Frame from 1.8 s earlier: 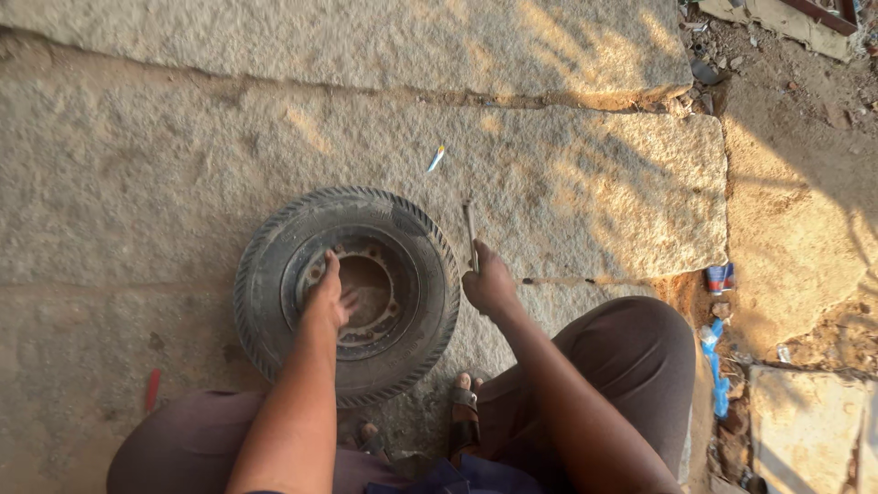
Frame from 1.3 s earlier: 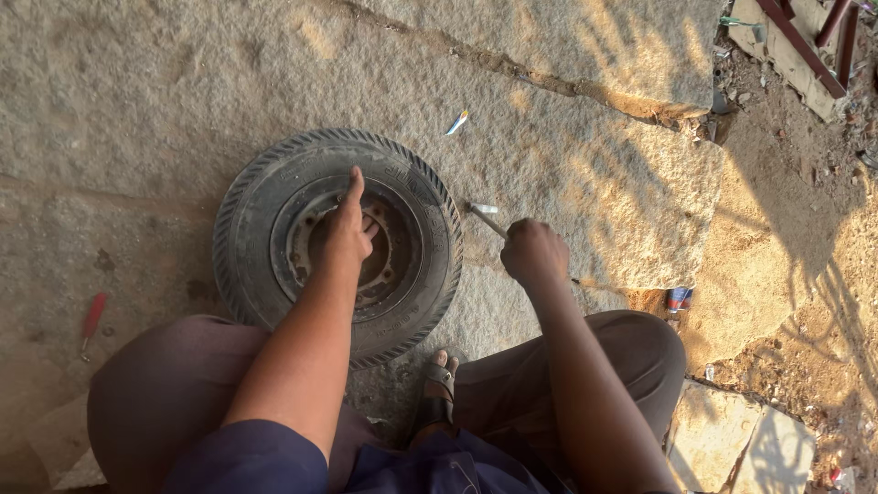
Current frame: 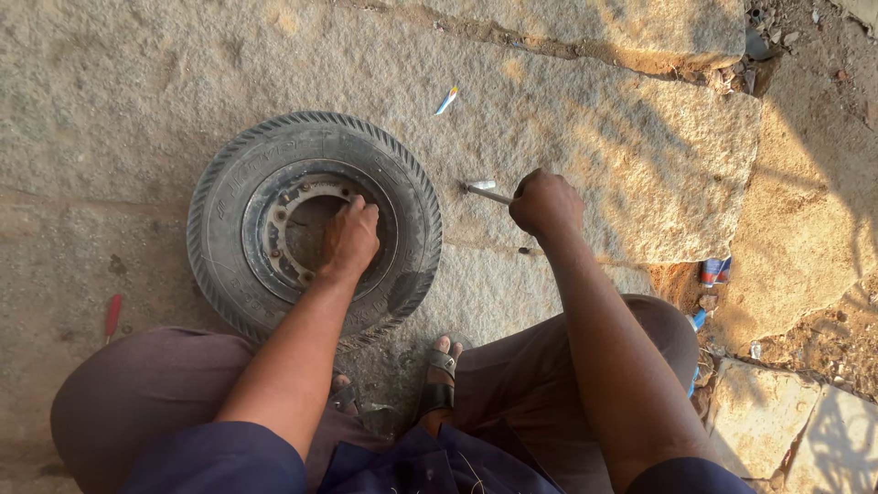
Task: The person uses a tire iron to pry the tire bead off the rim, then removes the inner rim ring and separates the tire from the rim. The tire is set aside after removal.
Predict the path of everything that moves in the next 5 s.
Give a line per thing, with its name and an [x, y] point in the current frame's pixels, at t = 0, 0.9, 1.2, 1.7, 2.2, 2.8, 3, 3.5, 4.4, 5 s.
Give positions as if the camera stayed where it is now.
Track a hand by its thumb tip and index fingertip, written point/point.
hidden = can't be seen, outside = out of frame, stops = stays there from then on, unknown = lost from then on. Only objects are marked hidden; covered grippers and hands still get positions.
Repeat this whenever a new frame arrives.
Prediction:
left hand: [369, 220]/[371, 218] [382, 217]/[379, 216] [382, 217]/[378, 217] [378, 218]/[375, 214] [375, 220]/[376, 216] [382, 214]/[380, 215] [380, 213]/[379, 216] [383, 217]/[382, 216] [380, 224]/[381, 227] [227, 91]/[232, 96]
right hand: [523, 206]/[521, 206] [519, 195]/[522, 194] [522, 194]/[525, 192] [523, 193]/[525, 192] [525, 193]/[524, 194] [527, 193]/[526, 194] [528, 195]/[528, 194] [527, 191]/[530, 190] [527, 194]/[524, 190] [520, 193]/[520, 191]

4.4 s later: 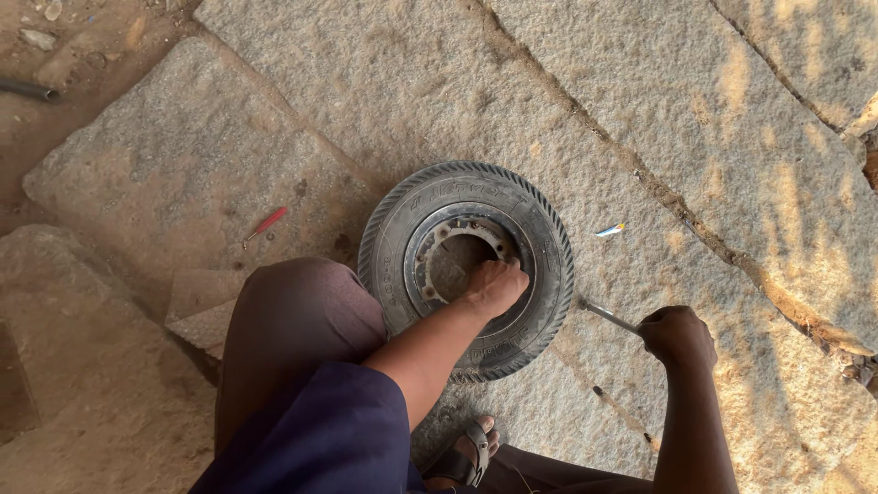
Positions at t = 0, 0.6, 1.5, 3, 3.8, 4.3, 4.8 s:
long steel socket wrench: [616, 320] [606, 323] [612, 325] [605, 265] [524, 258] [531, 258] [548, 252]
left hand: [503, 286]/[502, 289] [487, 140]/[485, 144] [256, 181]/[251, 183] [442, 172]/[441, 167] [480, 213]/[485, 201] [479, 212]/[478, 208] [479, 208]/[479, 192]
right hand: [646, 334]/[643, 330] [630, 329]/[628, 327] [633, 340]/[638, 338] [594, 321]/[597, 315] [518, 296]/[522, 289] [551, 290]/[554, 285] [458, 310]/[467, 281]

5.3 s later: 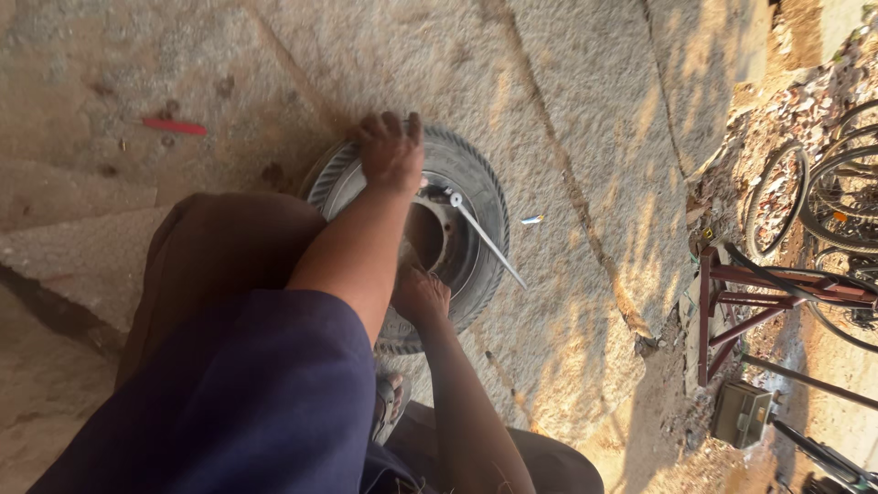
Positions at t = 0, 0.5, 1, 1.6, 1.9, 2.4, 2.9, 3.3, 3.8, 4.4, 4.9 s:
small black tire on metal rim: [407, 237] [396, 234] [406, 240] [414, 215] [427, 211] [420, 205] [415, 225] [424, 246] [457, 258] [445, 260] [430, 243]
long steel socket wrench: [487, 239] [469, 290] [502, 285] [510, 270] [512, 266] [469, 164] [476, 144] [458, 139] [381, 260] [362, 225] [362, 225]
left hand: [413, 175]/[407, 103] [442, 195]/[467, 136] [455, 193]/[468, 147] [484, 166]/[460, 133] [479, 158]/[456, 127] [471, 157]/[454, 131] [479, 154]/[460, 130] [455, 231]/[468, 201] [459, 213]/[425, 222] [353, 205]/[286, 143] [472, 196]/[475, 151]
right hand: [393, 282]/[403, 279] [431, 241]/[445, 223] [466, 236]/[467, 219] [548, 273]/[546, 277] [588, 282]/[564, 278] [529, 45]/[512, 31] [453, 272]/[510, 274] [456, 276]/[505, 278] [479, 286]/[504, 277] [445, 274]/[500, 279] [422, 249]/[469, 254]

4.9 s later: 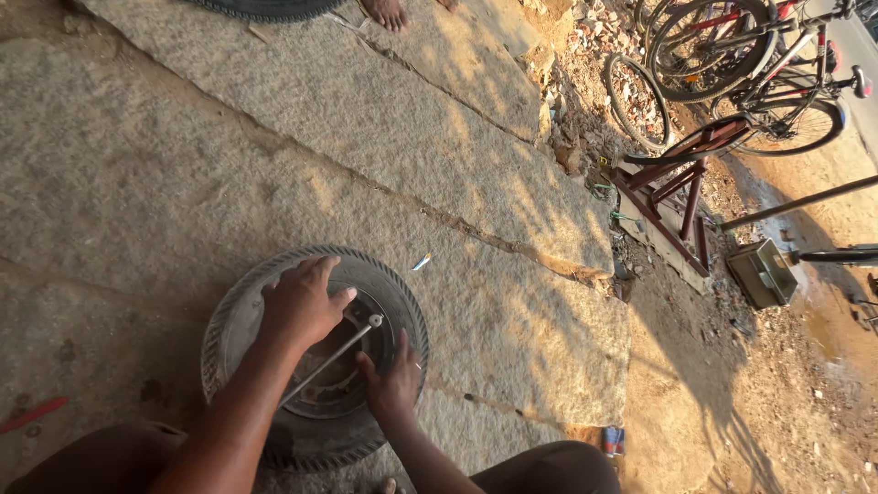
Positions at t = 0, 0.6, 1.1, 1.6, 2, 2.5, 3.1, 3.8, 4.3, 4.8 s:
long steel socket wrench: [327, 364] [408, 350] [439, 314] [316, 358] [376, 414] [441, 333] [308, 347] [451, 400] [440, 400] [440, 399]
left hand: [349, 297]/[332, 265] [342, 316]/[332, 288] [348, 312]/[336, 277] [337, 331]/[324, 313] [350, 399]/[363, 389] [354, 331]/[343, 323] [326, 360]/[332, 348] [351, 357]/[345, 349] [363, 347]/[361, 336] [364, 345]/[361, 346]
right hand: [361, 360]/[408, 333] [407, 362]/[409, 323] [378, 311]/[422, 292] [360, 336]/[347, 332] [370, 340]/[382, 300] [384, 311]/[410, 317] [378, 327]/[376, 307] [419, 338]/[430, 318] [404, 363]/[417, 345] [404, 362]/[416, 343]

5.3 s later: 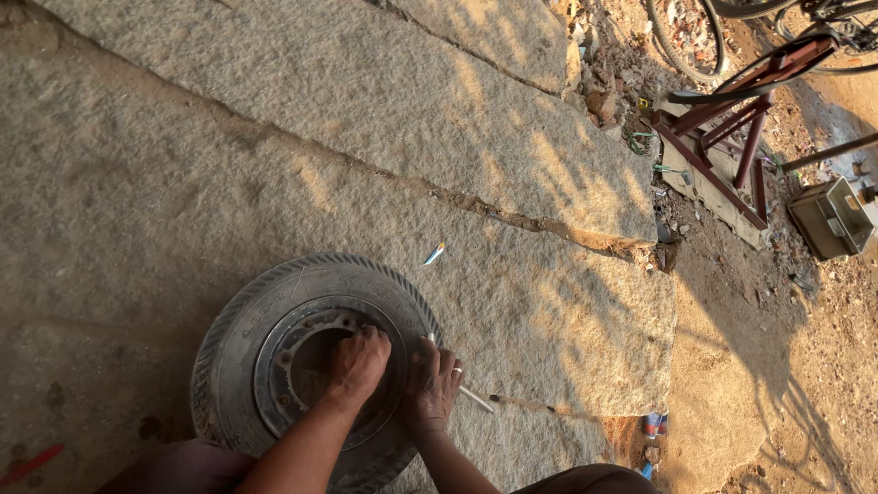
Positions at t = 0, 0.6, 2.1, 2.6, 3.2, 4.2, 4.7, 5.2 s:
left hand: [377, 340]/[373, 342] [379, 342]/[377, 342] [379, 344]/[377, 342] [385, 348]/[379, 329] [386, 336]/[386, 338] [390, 334]/[390, 338] [390, 328]/[392, 332] [315, 213]/[305, 199]

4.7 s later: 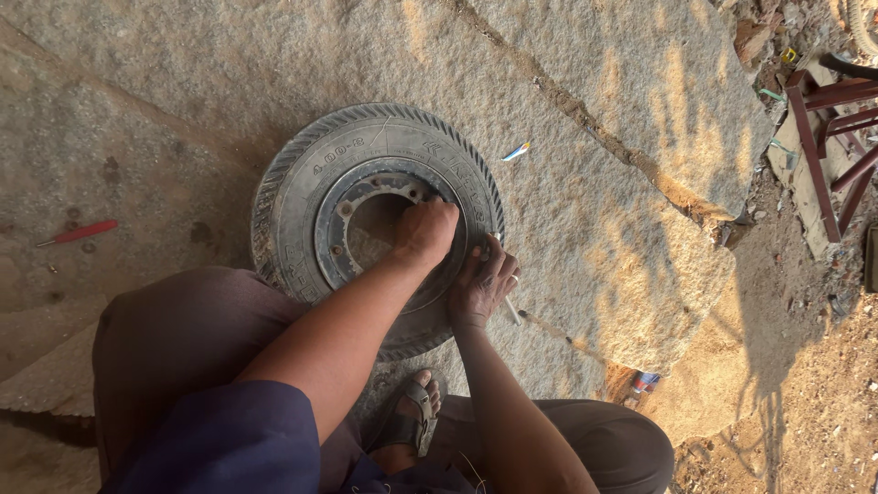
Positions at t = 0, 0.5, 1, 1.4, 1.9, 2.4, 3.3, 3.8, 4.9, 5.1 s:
small black tire on metal rim: [379, 232] [379, 232] [369, 247] [365, 249] [378, 245] [379, 231] stops
long steel socket wrench: [505, 296] [499, 306] [488, 322] [485, 327] [482, 332] [479, 337] [485, 332] hidden [575, 274] [580, 278]
clear bubble wrap sheet: [49, 368] [49, 368] [49, 368] [49, 368] [49, 368] [33, 398] outside hidden hidden hidden
small metal nut: hidden [428, 17] [31, 305] [54, 276] [52, 275] [52, 275] [52, 275] hidden hidden hidden
left hand: [439, 214]/[440, 218] [445, 39]/[437, 14] [50, 294]/[44, 291] [71, 278]/[58, 268] [47, 331]/[20, 318] [77, 334]/[9, 306] outside [6, 367]/[58, 333] [63, 353]/[71, 342] [88, 331]/[92, 311]
right hand: [471, 247]/[484, 234] [472, 252]/[485, 239] [467, 254]/[485, 244] [463, 254]/[482, 245] [468, 256]/[484, 245] [464, 284]/[471, 260] [469, 308]/[472, 282] [502, 277]/[515, 264] [564, 260]/[565, 259] [583, 256]/[581, 255]

